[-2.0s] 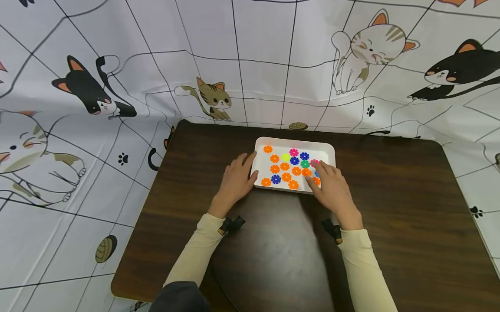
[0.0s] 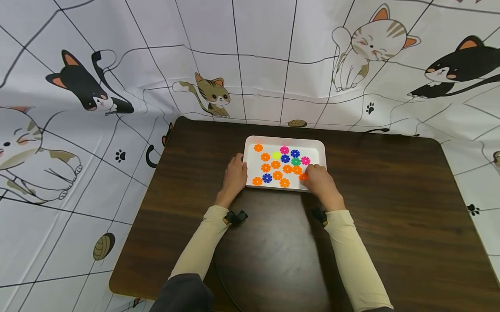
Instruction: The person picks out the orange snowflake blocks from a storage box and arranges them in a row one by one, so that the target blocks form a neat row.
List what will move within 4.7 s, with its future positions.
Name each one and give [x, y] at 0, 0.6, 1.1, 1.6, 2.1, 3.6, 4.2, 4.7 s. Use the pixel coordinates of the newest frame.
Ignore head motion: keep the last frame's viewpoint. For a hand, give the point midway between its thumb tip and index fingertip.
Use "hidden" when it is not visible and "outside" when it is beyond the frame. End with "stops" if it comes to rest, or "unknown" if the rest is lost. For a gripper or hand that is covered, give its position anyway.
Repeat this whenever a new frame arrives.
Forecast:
white plastic tray: [285, 164] [272, 165] [267, 166] stops
orange snowflake block: [304, 178] [290, 180] [292, 171] [315, 160] [322, 160] hidden [321, 160] [321, 160]
orange snowflake block: [297, 171] [297, 171] [297, 171] [297, 171] [297, 171] [297, 171] [297, 171] [277, 171]
left hand: [243, 160] [231, 160] [226, 159] [225, 159] [225, 159] [225, 156] stops
right hand: [301, 179] [289, 181] [291, 172] [312, 161] [320, 160] [301, 154] [276, 173] [274, 174]

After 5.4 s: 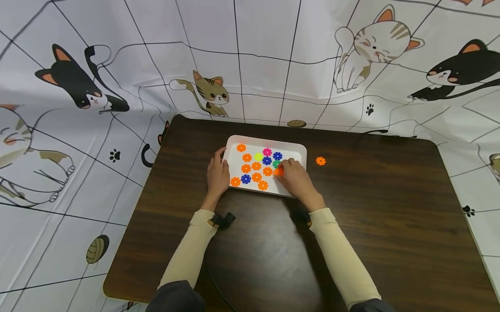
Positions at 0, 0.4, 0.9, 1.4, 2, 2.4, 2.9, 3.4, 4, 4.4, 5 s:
orange snowflake block: [278, 172] [289, 166] [309, 159] [326, 156] [332, 160] stops
right hand: [275, 173] [285, 167] [304, 159] [321, 157] [327, 160] [327, 160] [327, 159] [324, 159] [296, 162] [281, 167] [265, 173]

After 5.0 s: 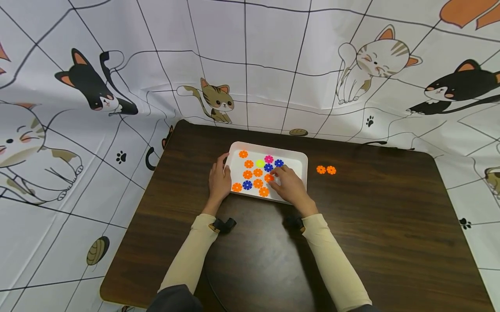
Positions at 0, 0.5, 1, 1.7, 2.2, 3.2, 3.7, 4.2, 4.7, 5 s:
orange snowflake block: [269, 178] [269, 178] [269, 177] [270, 178] [273, 177] [301, 170] [323, 168] [339, 167] [343, 171] [343, 171]
right hand: [267, 179] [265, 180] [267, 178] [268, 179] [272, 177] [298, 171] [317, 168] [336, 167] [340, 170] [339, 171]

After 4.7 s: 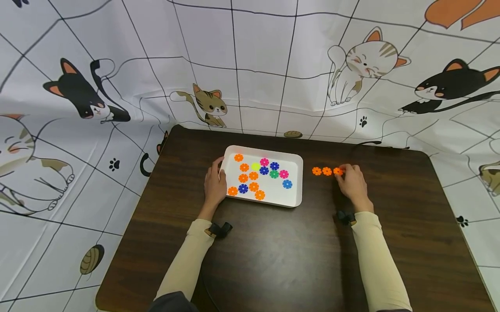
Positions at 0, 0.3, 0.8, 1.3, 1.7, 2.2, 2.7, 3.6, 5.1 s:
right hand: [335, 171] [334, 171] [333, 171] [328, 168] [319, 167] [297, 172] [273, 186] [256, 194] [256, 193]

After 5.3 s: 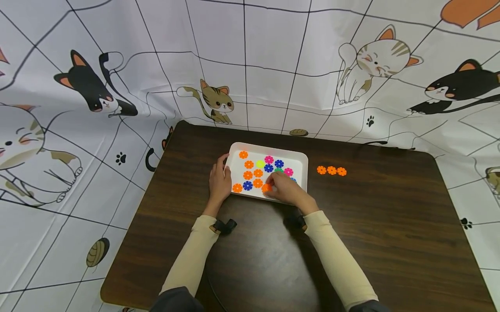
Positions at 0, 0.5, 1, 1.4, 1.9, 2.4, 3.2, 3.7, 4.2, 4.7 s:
orange snowflake block: [266, 188] [276, 182] [287, 179] [298, 176] [313, 174] [328, 174] [350, 173] stops
right hand: [263, 189] [273, 183] [284, 180] [294, 177] [309, 174] [323, 174] [344, 172] [348, 172] [349, 173] [343, 171]

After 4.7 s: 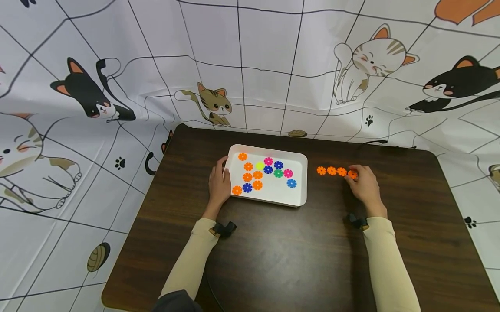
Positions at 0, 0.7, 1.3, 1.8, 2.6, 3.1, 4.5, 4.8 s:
right hand: [343, 171] [326, 168] [306, 169] [294, 170] [280, 175] [269, 181] [253, 186] [254, 186]

